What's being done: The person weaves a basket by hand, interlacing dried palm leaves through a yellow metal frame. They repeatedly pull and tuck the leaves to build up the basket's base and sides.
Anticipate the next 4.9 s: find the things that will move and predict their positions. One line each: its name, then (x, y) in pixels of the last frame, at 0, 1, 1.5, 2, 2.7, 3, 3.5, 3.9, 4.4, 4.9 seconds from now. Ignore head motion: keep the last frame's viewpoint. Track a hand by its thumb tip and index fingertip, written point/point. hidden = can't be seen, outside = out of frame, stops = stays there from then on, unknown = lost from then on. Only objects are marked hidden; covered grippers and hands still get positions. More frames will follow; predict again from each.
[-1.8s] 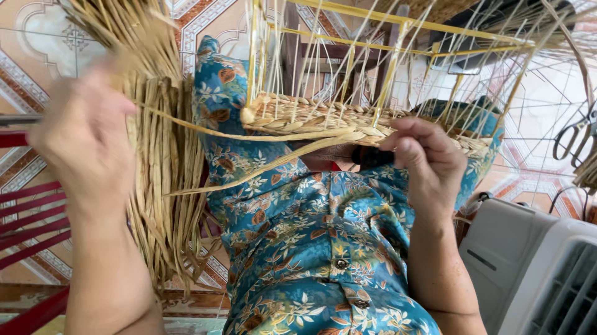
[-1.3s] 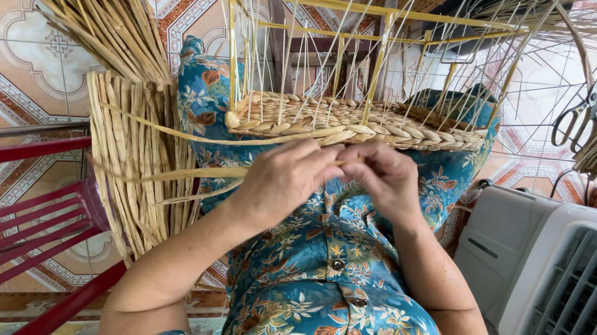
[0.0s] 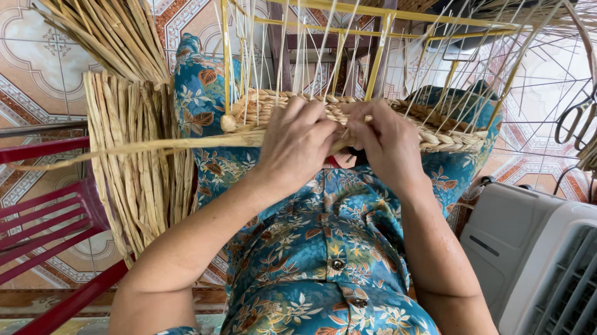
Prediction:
long dried palm leaf strip: (177, 144) (285, 54) (224, 91) (196, 182) (294, 36) (257, 46) (130, 196) (166, 117) (157, 148) (151, 115)
left hand: (337, 136)/(332, 126) (336, 125)/(319, 128) (317, 142)/(316, 122) (291, 149)/(307, 116) (315, 110)/(321, 110) (319, 116)/(327, 121) (262, 141)/(246, 138) (281, 131)/(282, 117) (294, 127)/(286, 133) (308, 155)/(314, 131)
right hand: (354, 121)/(361, 119) (337, 118)/(339, 114) (332, 124)/(327, 118) (345, 109)/(342, 98) (333, 119)/(333, 108) (328, 117)/(322, 111) (319, 118)/(323, 112) (331, 118)/(336, 112) (310, 117)/(314, 109) (305, 119)/(301, 114)

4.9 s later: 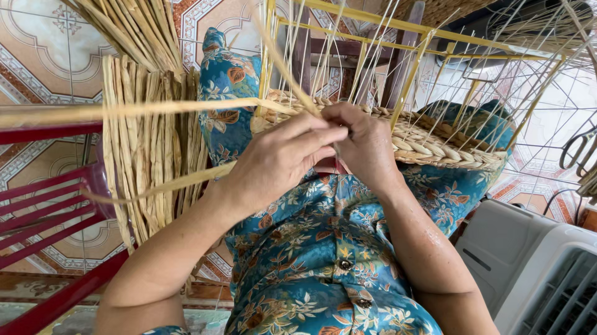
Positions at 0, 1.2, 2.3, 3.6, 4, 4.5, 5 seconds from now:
long dried palm leaf strip: (177, 107) (275, 46) (183, 129) (156, 185) (161, 173) (231, 44) (209, 41)
left hand: (333, 160)/(342, 136) (310, 116)/(301, 123) (289, 149)/(276, 121) (257, 139)/(247, 131) (267, 142)/(278, 119) (274, 109)/(270, 121) (261, 107)/(275, 99)
right hand: (325, 123)/(322, 117) (318, 121)/(322, 115) (325, 108)/(328, 100) (299, 120)/(299, 113) (317, 101)/(312, 95) (290, 113)/(295, 105) (283, 115)/(282, 113)

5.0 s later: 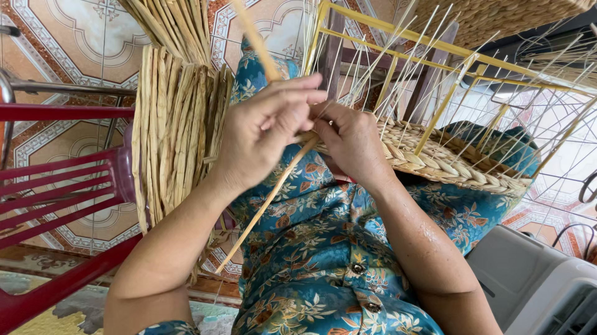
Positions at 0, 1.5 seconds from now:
long dried palm leaf strip: (257, 42) (296, 43)
left hand: (302, 111)/(313, 104) (297, 101)/(304, 96)
right hand: (314, 120)/(313, 118) (311, 104)/(324, 100)

